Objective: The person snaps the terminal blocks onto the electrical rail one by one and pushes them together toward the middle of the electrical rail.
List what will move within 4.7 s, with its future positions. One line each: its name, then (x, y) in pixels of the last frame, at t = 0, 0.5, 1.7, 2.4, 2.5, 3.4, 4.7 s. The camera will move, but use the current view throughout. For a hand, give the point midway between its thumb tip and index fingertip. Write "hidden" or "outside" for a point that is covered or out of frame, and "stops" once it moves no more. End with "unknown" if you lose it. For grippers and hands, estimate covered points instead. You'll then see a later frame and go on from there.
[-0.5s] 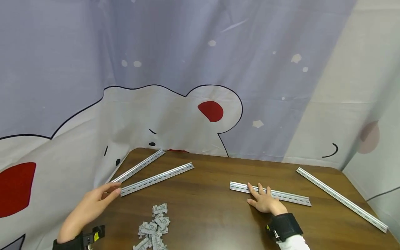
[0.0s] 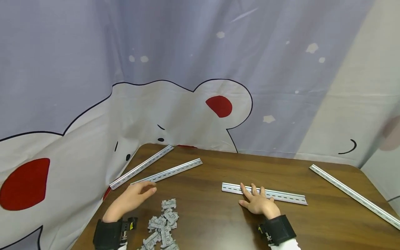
short slotted metal rail: (264, 194) (253, 197) (243, 202) stops
gray terminal block: (169, 204) (169, 204) (172, 204) (203, 200) (204, 200) (206, 197) (204, 196)
left hand: (155, 186) (168, 194) (170, 202) (200, 196) (202, 192) (202, 199) (203, 199)
right hand: (237, 191) (227, 195) (212, 199) (200, 198) (202, 197) stops

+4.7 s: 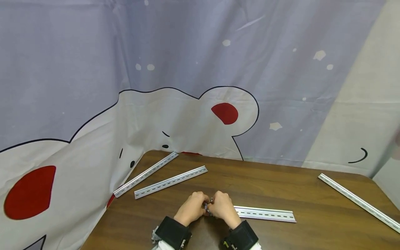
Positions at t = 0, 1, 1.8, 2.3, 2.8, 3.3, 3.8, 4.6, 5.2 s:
gray terminal block: hidden hidden hidden (182, 228) (185, 225) (209, 216) (228, 207) (220, 209) (217, 209)
left hand: (208, 208) (207, 208) (178, 222) (179, 227) (184, 221) (210, 213) (207, 206) stops
right hand: (211, 205) (209, 207) (219, 204) (222, 206) (221, 207) (212, 210) (225, 205) (220, 205) (219, 205)

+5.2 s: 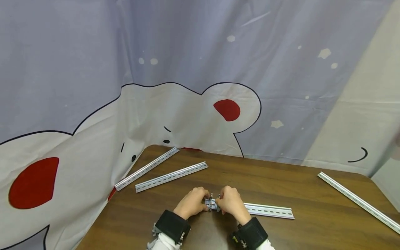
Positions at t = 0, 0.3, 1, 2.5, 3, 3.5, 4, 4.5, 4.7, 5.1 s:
gray terminal block: hidden hidden hidden hidden hidden hidden (181, 215) (202, 201) (211, 203) (258, 199)
left hand: (207, 203) (207, 203) (207, 203) (186, 222) (179, 225) (182, 222) (185, 214) (206, 195) (215, 198) (204, 201)
right hand: (219, 200) (218, 200) (217, 200) (218, 195) (226, 194) (230, 193) (233, 194) (210, 199) (208, 202) (254, 198)

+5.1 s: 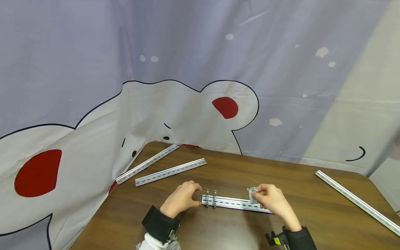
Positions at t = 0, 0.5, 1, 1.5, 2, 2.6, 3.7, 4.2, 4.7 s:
gray terminal block: (253, 194) (270, 204) (270, 205) (269, 204) (261, 203) (251, 201) (247, 203) stops
right hand: (249, 194) (268, 202) (269, 202) (269, 199) (261, 199) (250, 199) (215, 197) stops

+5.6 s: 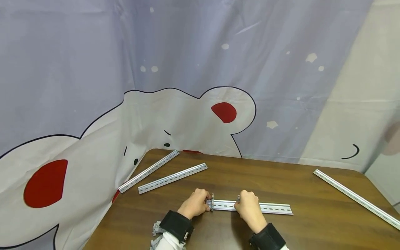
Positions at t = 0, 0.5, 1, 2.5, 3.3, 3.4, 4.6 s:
gray terminal block: (212, 202) (212, 202) (212, 202) (217, 203) (234, 203) (237, 202) (244, 201)
gray terminal block: (239, 201) (243, 201) (247, 201) stops
left hand: (208, 203) (208, 202) (208, 203) (207, 202) (208, 203) (208, 203) (190, 192)
right hand: (237, 203) (243, 202) (246, 202) (216, 197) (234, 202) (237, 202) (242, 202)

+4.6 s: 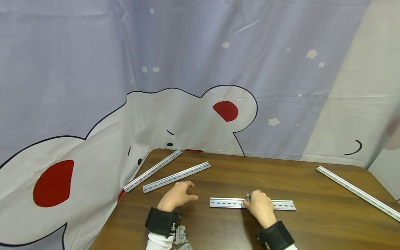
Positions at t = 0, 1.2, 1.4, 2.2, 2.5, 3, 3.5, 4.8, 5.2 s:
short slotted metal rail: (252, 204) (269, 184) (271, 177) (273, 167) stops
short slotted metal rail: (177, 176) (177, 176) (177, 176) (177, 176) (177, 176) (177, 176) (177, 176) (206, 184) (220, 187)
gray terminal block: (248, 199) (266, 178) (268, 172) (270, 161) stops
left hand: (194, 191) (166, 190) (166, 191) (167, 192) (167, 193) (169, 192) (179, 178) (217, 190) (232, 194)
right hand: (246, 200) (264, 180) (266, 174) (267, 164) (267, 162) (268, 162) (295, 176) (276, 202) (270, 203)

